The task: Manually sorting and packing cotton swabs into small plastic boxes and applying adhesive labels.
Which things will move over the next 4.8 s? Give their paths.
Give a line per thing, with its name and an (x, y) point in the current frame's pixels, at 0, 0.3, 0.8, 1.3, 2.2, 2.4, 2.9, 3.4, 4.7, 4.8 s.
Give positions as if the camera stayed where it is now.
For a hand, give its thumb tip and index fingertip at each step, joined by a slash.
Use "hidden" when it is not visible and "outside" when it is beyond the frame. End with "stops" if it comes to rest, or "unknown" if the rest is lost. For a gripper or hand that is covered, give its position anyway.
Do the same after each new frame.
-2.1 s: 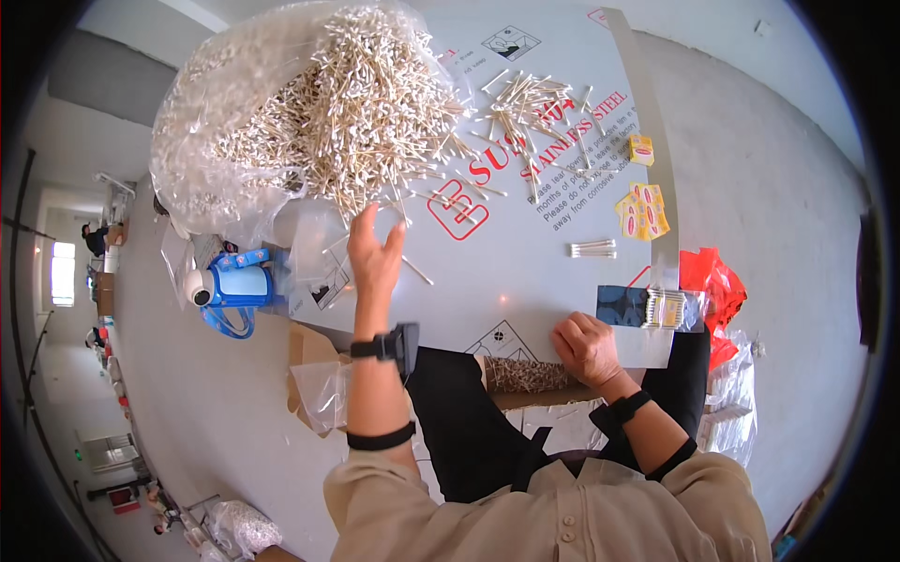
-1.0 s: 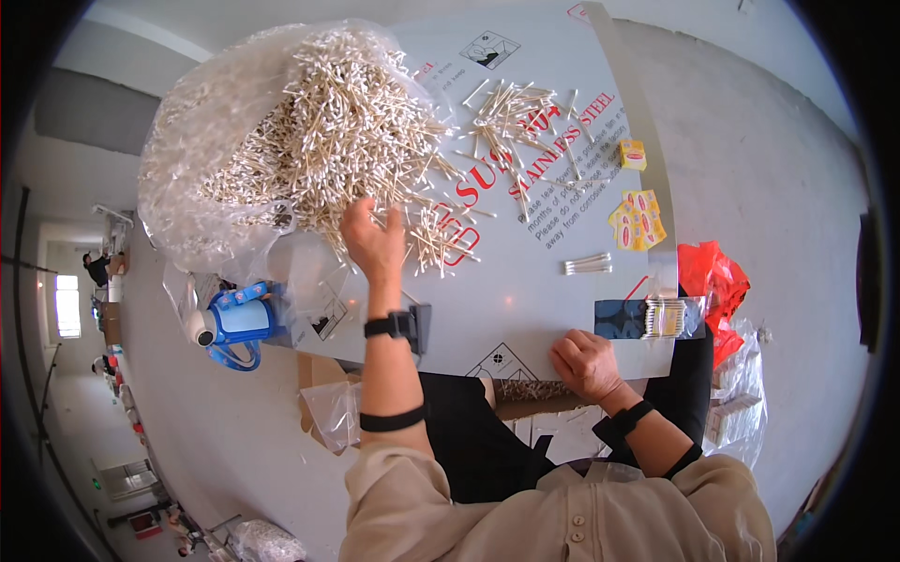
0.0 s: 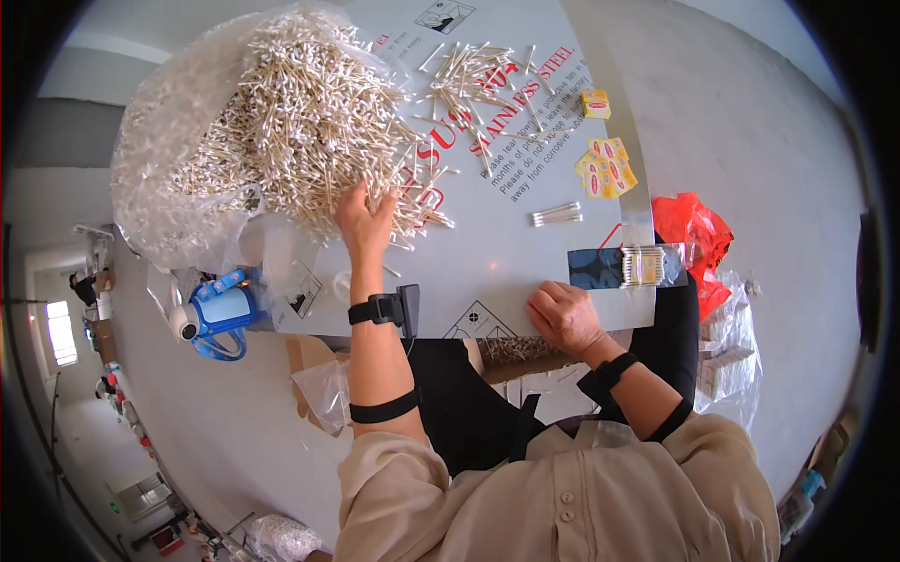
loose clump of cotton swabs: (398, 201) (436, 218) (426, 206) (420, 195) (420, 195) (420, 195) (420, 195) (427, 164) (420, 182) (420, 182)
left hand: (391, 195)/(364, 180) (431, 231)/(399, 209) (440, 258)/(439, 227) (442, 272)/(441, 240) (437, 222)/(439, 194) (461, 223)/(449, 201) (451, 193)/(444, 196) (423, 196)/(409, 170) (459, 270)/(454, 257) (471, 274)/(471, 267)
right hand: (535, 309)/(542, 306) (531, 309)/(540, 305) (479, 239)/(489, 208) (525, 267)/(533, 258) (492, 252)/(497, 240) (508, 275)/(503, 268) (529, 291)/(529, 286) stops

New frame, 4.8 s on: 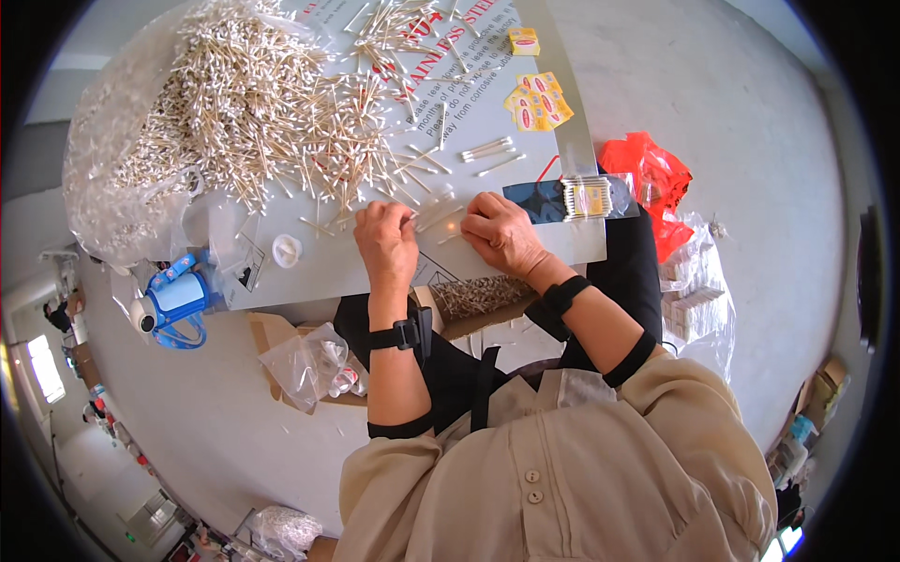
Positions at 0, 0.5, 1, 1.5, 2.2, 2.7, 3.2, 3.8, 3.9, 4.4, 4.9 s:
row of cotton swabs: (442, 221) (455, 226) (458, 224) (462, 221) (459, 224) (463, 222) (459, 221) (455, 221) stops
left hand: (409, 224)/(407, 216) (416, 235)/(406, 220) (416, 208)/(415, 199) (431, 210)/(430, 202) (401, 184)/(406, 145) (432, 210)/(430, 203) (422, 205)/(419, 199) (403, 220)/(402, 210) (405, 215)/(404, 206) (415, 231)/(412, 217) (418, 213)/(414, 213)
right hand: (470, 234)/(473, 230) (487, 246)/(493, 222) (491, 242)/(493, 226) stops

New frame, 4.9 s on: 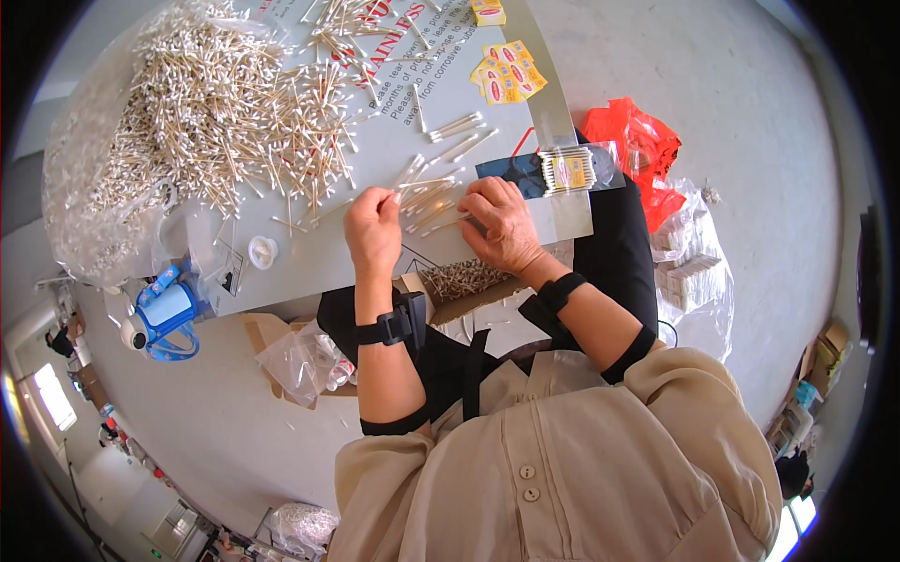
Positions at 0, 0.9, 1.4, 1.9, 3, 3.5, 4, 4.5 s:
left hand: (394, 199)/(391, 199) (415, 258)/(412, 259) (401, 210)/(396, 201) (381, 211)/(381, 201) (390, 274)/(387, 276) (403, 209)/(397, 207) (405, 189)/(403, 184) (416, 196)/(415, 193)

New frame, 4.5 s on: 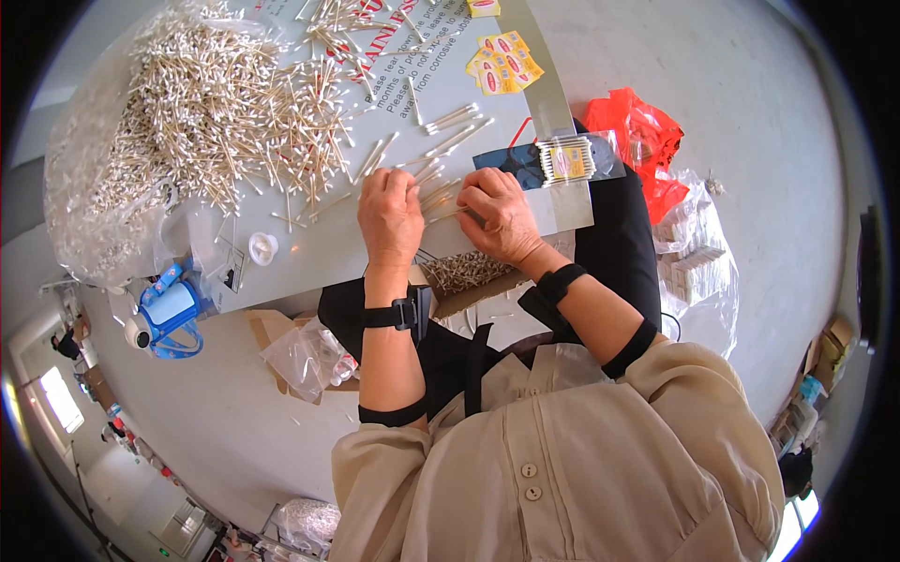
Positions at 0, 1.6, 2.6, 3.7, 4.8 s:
row of cotton swabs: (437, 197) (429, 200) (434, 201) (449, 192) (452, 177)
left hand: (412, 190)/(410, 187) (401, 207)/(395, 209) (408, 197)/(405, 193) (469, 220)/(422, 176) (366, 191)/(361, 185)
right hand: (466, 216)/(468, 205) (463, 213)/(466, 206) (464, 208)/(467, 210) (486, 198)/(476, 184) (483, 170)/(480, 149)

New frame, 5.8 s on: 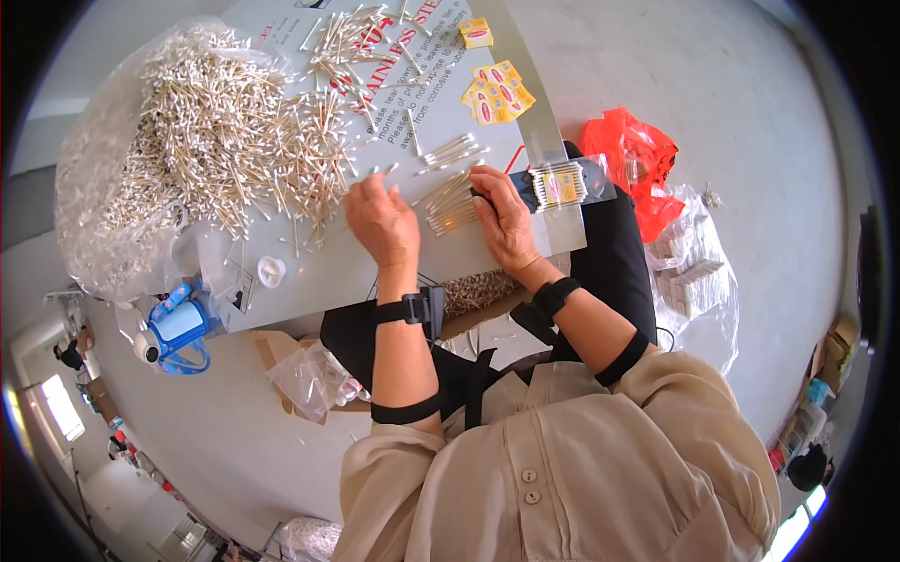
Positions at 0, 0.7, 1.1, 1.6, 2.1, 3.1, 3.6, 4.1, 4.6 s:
left hand: (395, 189)/(386, 176) (429, 185)/(428, 177) (408, 190)/(386, 166) (419, 177)/(405, 151) (434, 176)/(411, 145) (448, 192)/(409, 155) (473, 215)/(430, 169) (409, 210)/(382, 180) (404, 193)/(393, 159)
right hand: (476, 200)/(475, 179) (487, 191)/(482, 175) (484, 138)/(478, 120) (466, 148)/(459, 131) (496, 149)/(486, 132) (494, 157)/(480, 136) (505, 177)/(492, 153) (486, 173)/(479, 146) (477, 167)/(469, 145)

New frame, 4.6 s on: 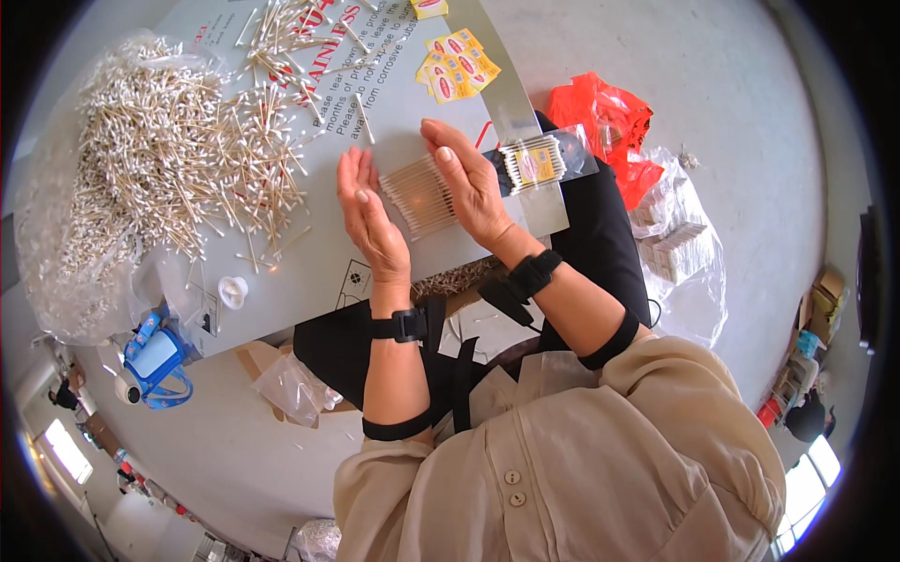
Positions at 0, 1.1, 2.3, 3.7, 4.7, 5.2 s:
left hand: (359, 191)/(344, 152) (432, 200)/(378, 159) (465, 234)/(418, 182) (465, 232)/(418, 182) unknown
right hand: (439, 151)/(428, 127) (484, 151)/(468, 128) (469, 211)/(468, 209) (462, 202)/(459, 190) (451, 182)/(446, 175) (439, 173)/(441, 171)

